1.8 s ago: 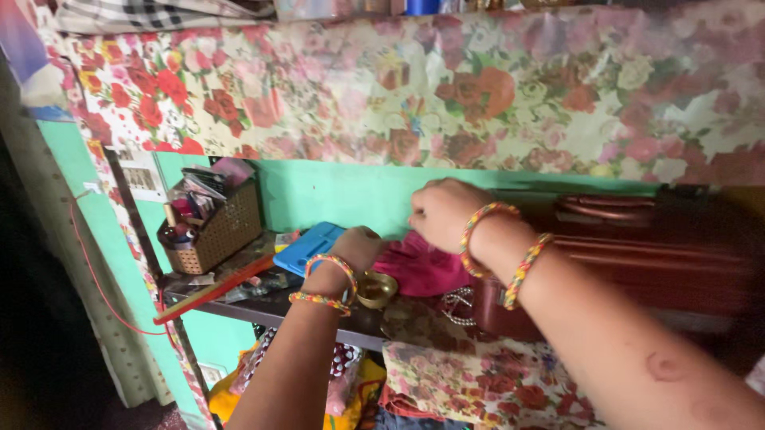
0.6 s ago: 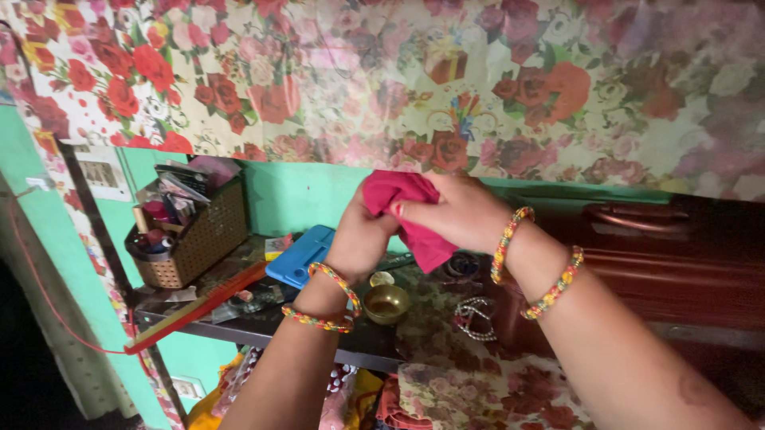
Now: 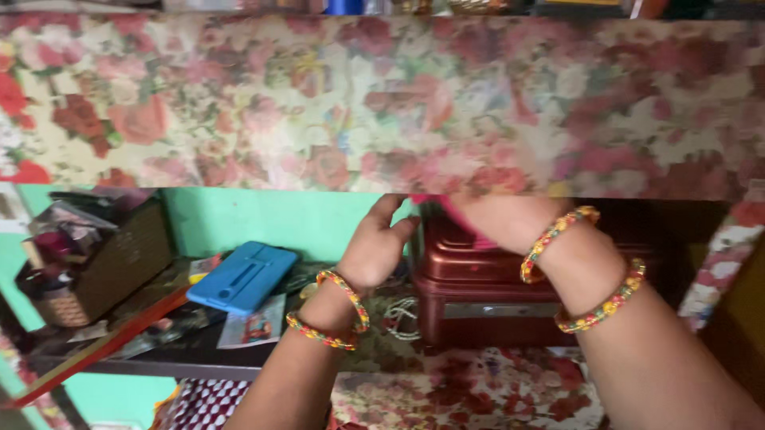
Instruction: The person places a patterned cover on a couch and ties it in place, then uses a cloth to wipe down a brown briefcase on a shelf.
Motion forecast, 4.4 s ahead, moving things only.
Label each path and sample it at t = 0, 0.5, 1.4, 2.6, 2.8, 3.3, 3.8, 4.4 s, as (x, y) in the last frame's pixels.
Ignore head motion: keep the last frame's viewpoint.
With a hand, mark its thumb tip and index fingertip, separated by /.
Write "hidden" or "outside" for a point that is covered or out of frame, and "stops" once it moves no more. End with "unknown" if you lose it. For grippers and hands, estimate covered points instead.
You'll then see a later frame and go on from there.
pink cloth: (460, 217) (495, 224) (440, 207) (583, 224) (530, 232) (552, 243) (473, 235) (403, 237)
left hand: (412, 220)/(409, 198) (420, 217)/(422, 198) (419, 219)/(425, 205) (416, 218)/(430, 203) (413, 216)/(428, 202) (413, 217)/(427, 204) (419, 218)/(430, 200) (343, 309)/(329, 288)
right hand: (439, 198)/(448, 198) (512, 241)/(509, 206) (441, 209)/(445, 219) (569, 247)/(588, 228) (508, 269)/(523, 238) (547, 280)/(553, 245) (464, 265)/(475, 236) (394, 218)/(396, 212)

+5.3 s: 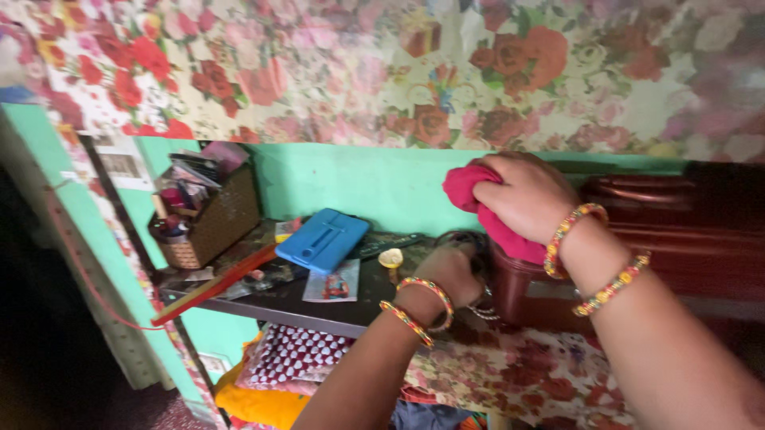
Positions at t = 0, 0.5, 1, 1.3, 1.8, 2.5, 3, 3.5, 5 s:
pink cloth: (488, 208) (473, 211) (459, 208) (445, 202) (295, 191) (246, 234) (303, 241) (291, 187) (265, 272)
small brass bowl: (435, 278) (459, 270) stops
blue plastic case: (324, 240) (325, 232) (329, 234) (328, 229) (273, 191) (223, 191) (242, 190) (271, 188) (262, 195)
long orange incense pack: (215, 287) (215, 287) (215, 287) (215, 287) (215, 287) (215, 287) (215, 287) (215, 287) (228, 254)
left hand: (483, 275)/(472, 253) (341, 256)/(338, 238) (341, 244)/(305, 219) (350, 254)/(315, 213) (278, 199)/(255, 191) (222, 199)/(215, 185) (249, 195)/(236, 181) (307, 203)/(247, 174) (239, 277)/(224, 271)
right hand: (476, 187)/(474, 181) (475, 192)/(471, 179) (474, 193)/(473, 178) (474, 192)/(476, 181) (367, 188)/(366, 171) (258, 225)/(262, 220) (333, 242)/(332, 240) (356, 173)/(351, 168) (299, 280)/(313, 249)

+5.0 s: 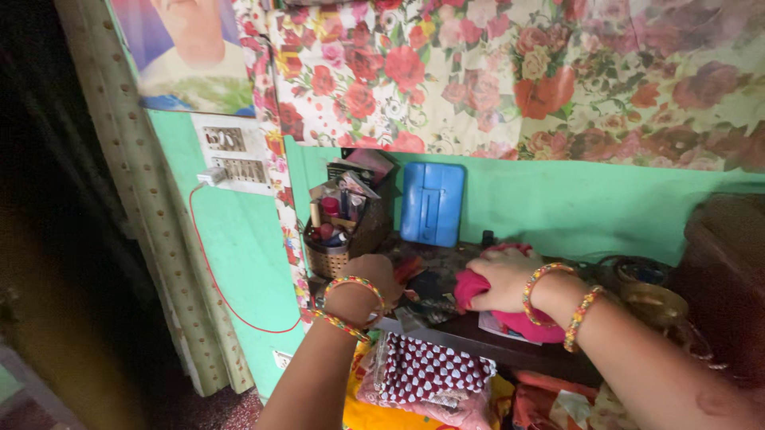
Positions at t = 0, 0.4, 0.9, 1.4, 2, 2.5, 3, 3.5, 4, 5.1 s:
pink cloth: (502, 301) (466, 296) (466, 296) (466, 296) (466, 296) (466, 296) (506, 324) (429, 254) (423, 255) (730, 382)
long orange incense pack: (404, 271) (422, 227) (374, 198) (356, 183) (353, 184) (352, 178) stops
long black incense pack: (433, 305) (433, 305) (433, 305) (433, 305) (433, 305) (433, 305) (433, 305) (433, 305) (433, 305) (481, 300)
small packet with printed picture: (500, 325) (500, 325) (500, 325) (500, 325) (500, 325) (500, 325) (500, 325) (500, 325) (500, 325) (545, 271)
left hand: (401, 294)/(381, 286) (401, 256)/(397, 252) (329, 198)/(322, 182) (296, 199)/(262, 168) (291, 207)/(271, 182) (290, 205)/(278, 187) (290, 207)/(275, 188) (291, 208)/(274, 188) (286, 203)/(277, 192) (462, 316)/(451, 313)
right hand: (473, 302)/(475, 268) (441, 245)/(454, 212) (438, 151)/(437, 135) (397, 146)/(393, 141) (369, 155)/(365, 161) (388, 166)/(394, 165) (485, 310)/(474, 275) (457, 213)/(444, 197) (461, 206)/(448, 190) (582, 282)/(587, 266)

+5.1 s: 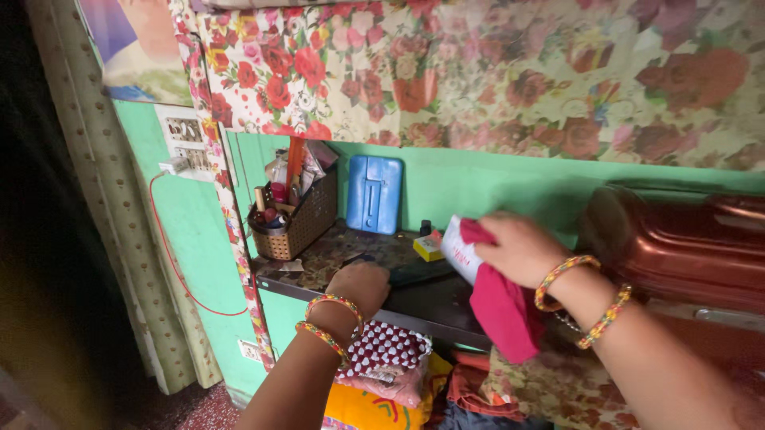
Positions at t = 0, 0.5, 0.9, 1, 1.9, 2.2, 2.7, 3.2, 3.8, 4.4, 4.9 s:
pink cloth: (500, 299) (543, 274) (514, 267) (507, 268) (373, 261) (333, 240) (347, 222) (343, 231) (415, 270) (518, 231) (558, 219)
long black incense pack: (406, 275) (410, 255) (341, 238) (325, 238) (316, 228) (310, 228) (289, 253) stops
small packet with printed picture: (460, 248) (489, 217) (461, 212) (454, 213) (355, 225) hidden hidden hidden hidden (317, 261) (317, 261)
yellow and pink matchbox: (429, 246) (429, 246) (429, 246) (429, 246) (429, 246) (429, 246) (429, 246) (429, 246) (429, 246) (447, 244) (459, 224)
left hand: (386, 288)/(379, 285) (386, 269)/(376, 263) (321, 267)/(303, 269) (301, 268)/(290, 268) (292, 246)/(291, 241) (286, 255)/(288, 251) (327, 260)/(323, 241) (328, 263)/(324, 268) (347, 256)/(343, 257) (443, 237)/(434, 236) (454, 231)/(455, 223)
right hand: (476, 253)/(483, 241) (513, 213)/(521, 212) (485, 207)/(492, 205) (478, 207)/(485, 204) (371, 229)/(374, 216) (329, 249)/(329, 245) (378, 210)/(376, 192) (361, 268)/(354, 251) (461, 265)/(443, 255) (574, 225)/(568, 208) (621, 205)/(610, 184)

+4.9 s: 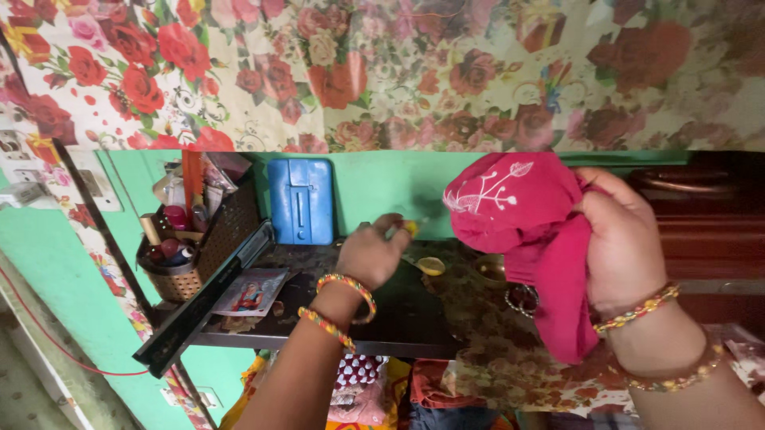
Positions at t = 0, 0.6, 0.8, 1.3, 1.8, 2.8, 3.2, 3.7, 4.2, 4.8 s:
pink cloth: (535, 229) (572, 226) (565, 224) (560, 226) (486, 222) (418, 250) (351, 266) (409, 256) (321, 328) (354, 292)
yellow and pink matchbox: (406, 227) (447, 262) (462, 275) (501, 309) stops
small yellow oil lamp dish: (430, 266) (430, 266) (430, 266) hidden hidden hidden (272, 270) (267, 265) (266, 269) hidden
left hand: (404, 237)/(402, 227) (506, 307)/(468, 291) (550, 317)/(486, 287) (467, 260)/(437, 247) (393, 243)/(381, 244) (299, 277)/(287, 271) (283, 264)/(273, 268) (276, 259)/(270, 268) (276, 261)/(271, 258) (294, 283)/(285, 268)
right hand: (577, 197)/(564, 176) (621, 185)/(608, 163) (607, 192)/(593, 173) (605, 197)/(589, 177) (516, 189)/(500, 177) (424, 227)/(409, 220) (341, 282)/(340, 267) (403, 244)/(391, 235) (356, 333)/(327, 324) (369, 305)/(355, 283)

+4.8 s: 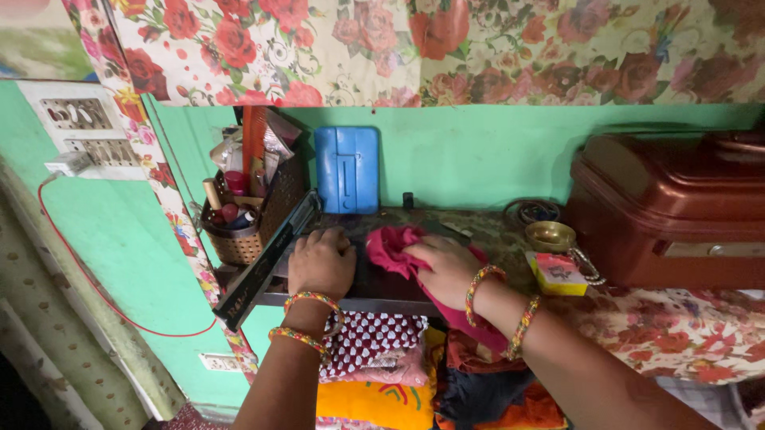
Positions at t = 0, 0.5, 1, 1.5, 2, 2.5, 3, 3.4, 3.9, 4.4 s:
pink cloth: (409, 257) (424, 284) (565, 263) (659, 223) outside outside (761, 237) (753, 239) (745, 241) (738, 241)
yellow and pink matchbox: (557, 274) (557, 274) (557, 274) (557, 274) (586, 278) (603, 278) (578, 263) (574, 250) (572, 234) (570, 229)
left hand: (351, 247)/(339, 233) (363, 244)/(335, 235) (399, 232)/(374, 219) (589, 295)/(582, 260) (598, 295)/(585, 262) (615, 262)/(579, 235) (586, 283)/(577, 251) (574, 261)/(570, 236) (574, 249)/(555, 225) (574, 245)/(562, 218)
right hand: (424, 269)/(409, 248) (447, 288)/(424, 279) (600, 253)/(569, 228) (686, 273)/(662, 248) outside outside outside outside outside outside

